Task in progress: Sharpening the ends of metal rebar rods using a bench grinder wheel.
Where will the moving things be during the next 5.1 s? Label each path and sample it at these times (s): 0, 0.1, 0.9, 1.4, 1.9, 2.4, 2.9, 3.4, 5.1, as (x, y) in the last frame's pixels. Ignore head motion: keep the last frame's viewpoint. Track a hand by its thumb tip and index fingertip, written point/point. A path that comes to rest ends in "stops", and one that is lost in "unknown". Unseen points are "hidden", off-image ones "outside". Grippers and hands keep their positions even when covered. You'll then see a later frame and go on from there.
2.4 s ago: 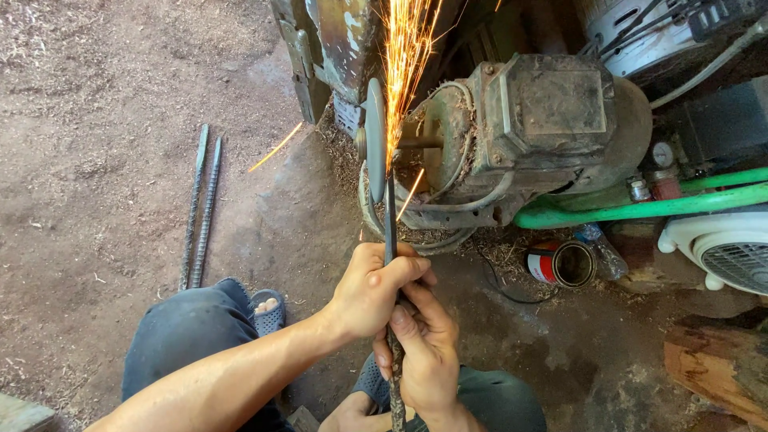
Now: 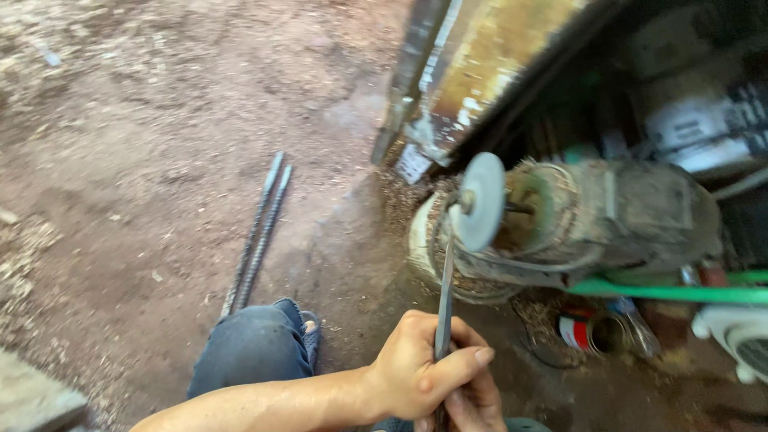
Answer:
rebar rod with flattened tip: (442, 354) (454, 343) (430, 334) (430, 337) (431, 329) (433, 335) (433, 338) (433, 333) (460, 364)
left hand: (476, 355)/(485, 362) (501, 341)/(493, 349) (459, 301)/(466, 319) (459, 307)/(470, 325) (458, 315)/(468, 333) (460, 307)/(469, 327) (459, 307)/(468, 325) (464, 313)/(472, 330) (471, 378)/(474, 369)
right hand: (457, 392)/(437, 368) (465, 370)/(458, 335) (436, 331)/(424, 311) (434, 338)/(424, 316) (432, 342)/(423, 325) (436, 337)/(426, 318) (436, 336)/(425, 316) (436, 343)/(427, 322) (481, 379)/(453, 357)

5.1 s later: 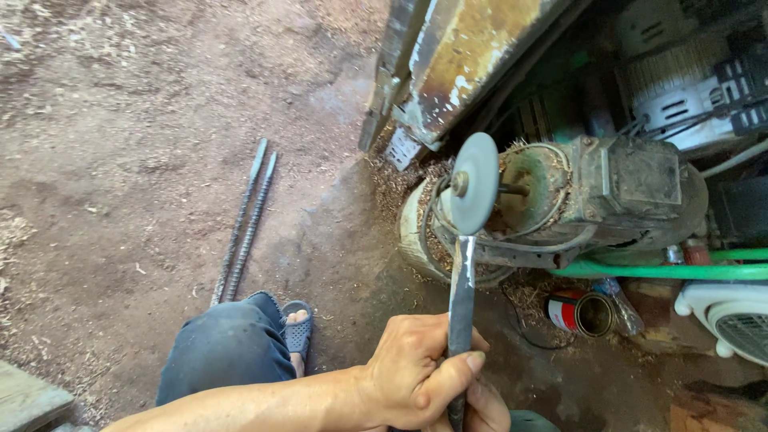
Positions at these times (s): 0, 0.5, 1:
rebar rod with flattened tip: (458, 354) (275, 245) (246, 240)
left hand: (475, 364)/(476, 356) (201, 116)/(240, 139) (40, 109)/(95, 85)

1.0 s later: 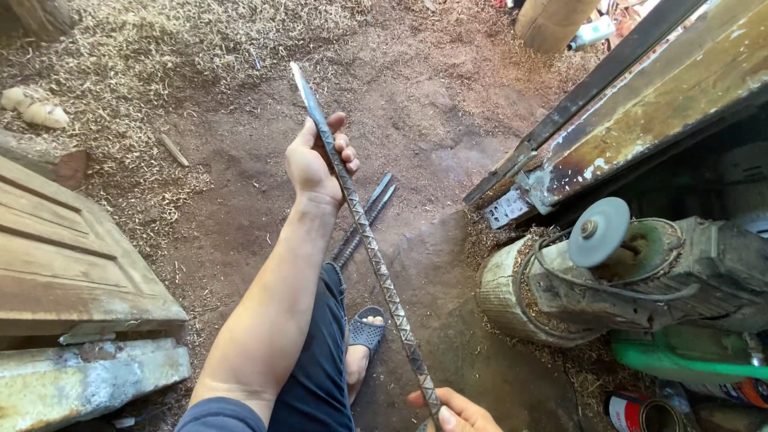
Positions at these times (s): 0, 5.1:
rebar rod with pointed tip: (364, 228) (302, 197)
left hand: (309, 120)/(344, 118) (293, 207)/(299, 211)
right hand: (440, 406)/(420, 401) (535, 328)/(526, 342)

